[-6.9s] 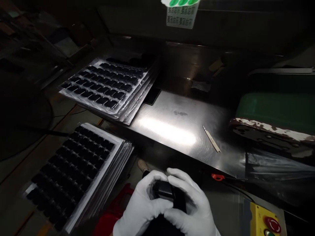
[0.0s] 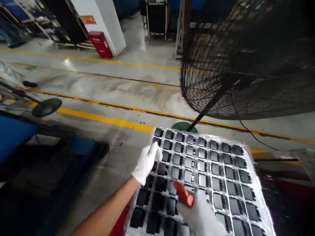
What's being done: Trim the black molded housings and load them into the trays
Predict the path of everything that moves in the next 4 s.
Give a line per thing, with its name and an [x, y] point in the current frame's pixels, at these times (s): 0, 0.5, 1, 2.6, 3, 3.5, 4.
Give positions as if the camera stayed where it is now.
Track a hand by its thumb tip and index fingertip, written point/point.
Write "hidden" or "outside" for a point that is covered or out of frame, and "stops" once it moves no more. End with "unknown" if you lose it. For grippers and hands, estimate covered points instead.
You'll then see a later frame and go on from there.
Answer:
red air blow gun: [183, 193] [162, 143] [159, 157] [168, 229] [174, 162] [174, 162] outside
left hand: [157, 143]/[160, 155] [155, 136]/[160, 130] [157, 139]/[160, 132] [142, 193]/[149, 180] [146, 183]/[151, 171] [138, 198]/[138, 181] [138, 198]/[138, 184]
right hand: [179, 201]/[178, 199] [172, 150]/[176, 151] [176, 166]/[177, 165] outside [189, 181]/[188, 183] [190, 180]/[189, 184] outside

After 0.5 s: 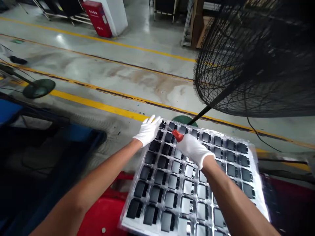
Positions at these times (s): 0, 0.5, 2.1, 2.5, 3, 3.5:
red air blow gun: [178, 136] [176, 156] [171, 233] [186, 160] [184, 160] outside
left hand: [156, 128]/[162, 121] [158, 131]/[162, 123] [140, 185]/[147, 173] [144, 175]/[149, 163] [135, 190]/[136, 173] [135, 190]/[136, 175]
right hand: [175, 143]/[178, 144] [178, 161]/[179, 160] outside [192, 177]/[190, 179] [193, 176]/[191, 180] outside

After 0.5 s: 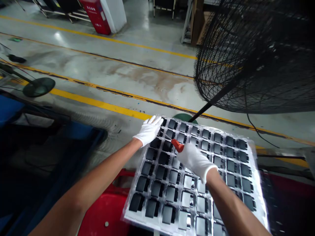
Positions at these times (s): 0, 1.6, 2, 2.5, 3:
red air blow gun: [177, 146] [172, 221] [186, 152] [185, 153] [180, 235]
left hand: [159, 128]/[163, 120] [141, 180]/[148, 168] [146, 171]/[150, 159] [136, 185]/[137, 169] [137, 185]/[137, 171]
right hand: [179, 156]/[180, 155] outside [192, 172]/[190, 174] [193, 171]/[191, 175] outside

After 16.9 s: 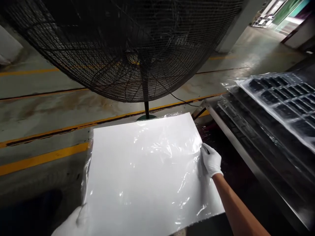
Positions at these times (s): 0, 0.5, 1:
white sheet in clear plastic wrap: [147, 176] [141, 173] [145, 167]
right hand: [201, 148]/[202, 145] [197, 139]/[197, 137] [134, 189]/[133, 170]

